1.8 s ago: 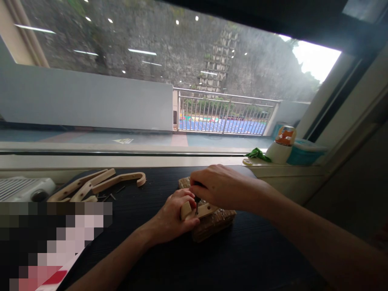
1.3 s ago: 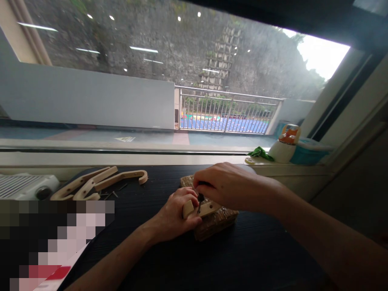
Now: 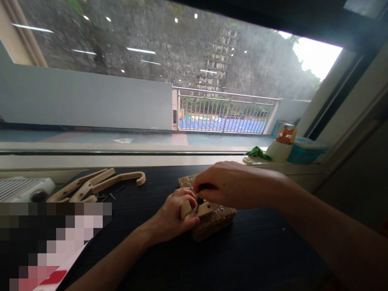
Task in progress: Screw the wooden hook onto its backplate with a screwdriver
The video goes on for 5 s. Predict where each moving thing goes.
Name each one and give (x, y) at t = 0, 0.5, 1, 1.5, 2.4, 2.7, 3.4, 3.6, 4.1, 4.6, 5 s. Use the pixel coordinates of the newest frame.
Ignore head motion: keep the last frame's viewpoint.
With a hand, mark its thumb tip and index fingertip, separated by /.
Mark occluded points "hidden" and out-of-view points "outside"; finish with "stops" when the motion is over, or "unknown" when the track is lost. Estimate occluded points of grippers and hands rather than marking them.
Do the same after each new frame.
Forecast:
black-handled screwdriver: (200, 198) (199, 197) (199, 198) (199, 196) (198, 196) (197, 194) (202, 190) (203, 190) (201, 188) stops
left hand: (197, 220)/(196, 211) (197, 219)/(197, 210) (196, 220)/(196, 210) (197, 220)/(197, 210) (197, 220)/(197, 210) (199, 232)/(197, 209) (195, 231)/(196, 212) (200, 247)/(201, 201) (193, 237)/(199, 200) (197, 220)/(200, 206) (197, 218)/(199, 205)
right hand: (203, 193)/(202, 199) (197, 187)/(202, 195) (201, 193)/(201, 199) (204, 194)/(202, 198) (203, 192)/(199, 197) (194, 185)/(197, 191) (203, 184)/(210, 192) (205, 184)/(208, 192) (204, 180)/(204, 188) (200, 179)/(203, 186) (197, 179)/(197, 184)

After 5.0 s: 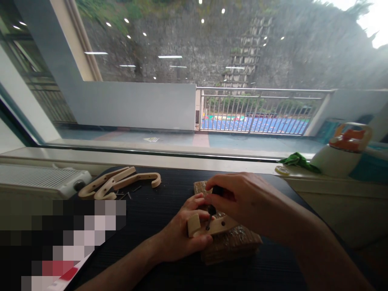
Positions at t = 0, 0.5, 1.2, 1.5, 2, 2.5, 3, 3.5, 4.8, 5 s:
right hand: (211, 197)/(211, 202) (206, 198)/(212, 208) (212, 195)/(212, 202) (206, 197)/(207, 201) (208, 201)/(215, 207) (214, 202)/(214, 211) (213, 200)/(208, 202) (214, 193)/(213, 199) (213, 194)/(210, 202) (213, 200)/(211, 206)

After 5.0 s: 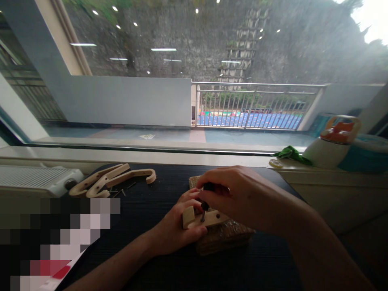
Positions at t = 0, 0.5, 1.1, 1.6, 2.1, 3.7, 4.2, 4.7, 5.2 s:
right hand: (206, 193)/(204, 199) (205, 187)/(205, 194) (203, 191)/(204, 198) (206, 197)/(203, 203) (207, 187)/(205, 194) (204, 189)/(196, 192) (205, 188)/(202, 195) (203, 196)/(196, 203) (206, 191)/(206, 200)

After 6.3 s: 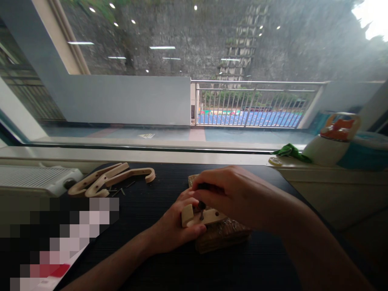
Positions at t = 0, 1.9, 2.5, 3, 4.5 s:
right hand: (200, 193)/(201, 204) (201, 193)/(197, 199) (203, 183)/(201, 189) (200, 193)/(204, 201) (204, 191)/(201, 198)

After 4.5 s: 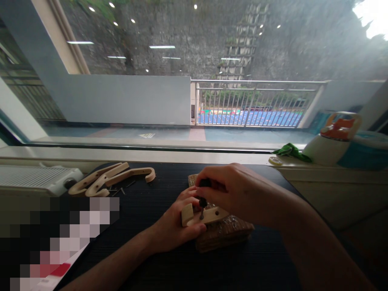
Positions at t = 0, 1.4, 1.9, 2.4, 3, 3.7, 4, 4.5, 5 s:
right hand: (204, 191)/(201, 197) (203, 193)/(201, 199) (203, 188)/(193, 187) (202, 187)/(201, 191) (204, 190)/(196, 195) (204, 191)/(199, 199) (201, 185)/(200, 192) (202, 191)/(206, 201) (199, 184)/(199, 190)

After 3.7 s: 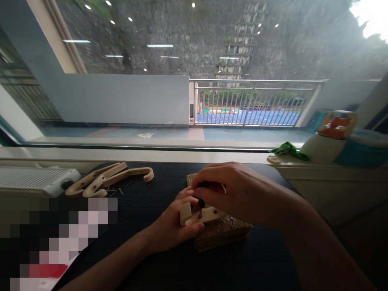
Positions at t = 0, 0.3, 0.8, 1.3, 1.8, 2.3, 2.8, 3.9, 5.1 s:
right hand: (202, 190)/(197, 198) (198, 184)/(198, 192) (200, 190)/(204, 200) (197, 183)/(196, 189) (200, 185)/(202, 192) (200, 193)/(200, 201) (200, 189)/(198, 191) (198, 195)/(202, 202) (201, 191)/(201, 195)

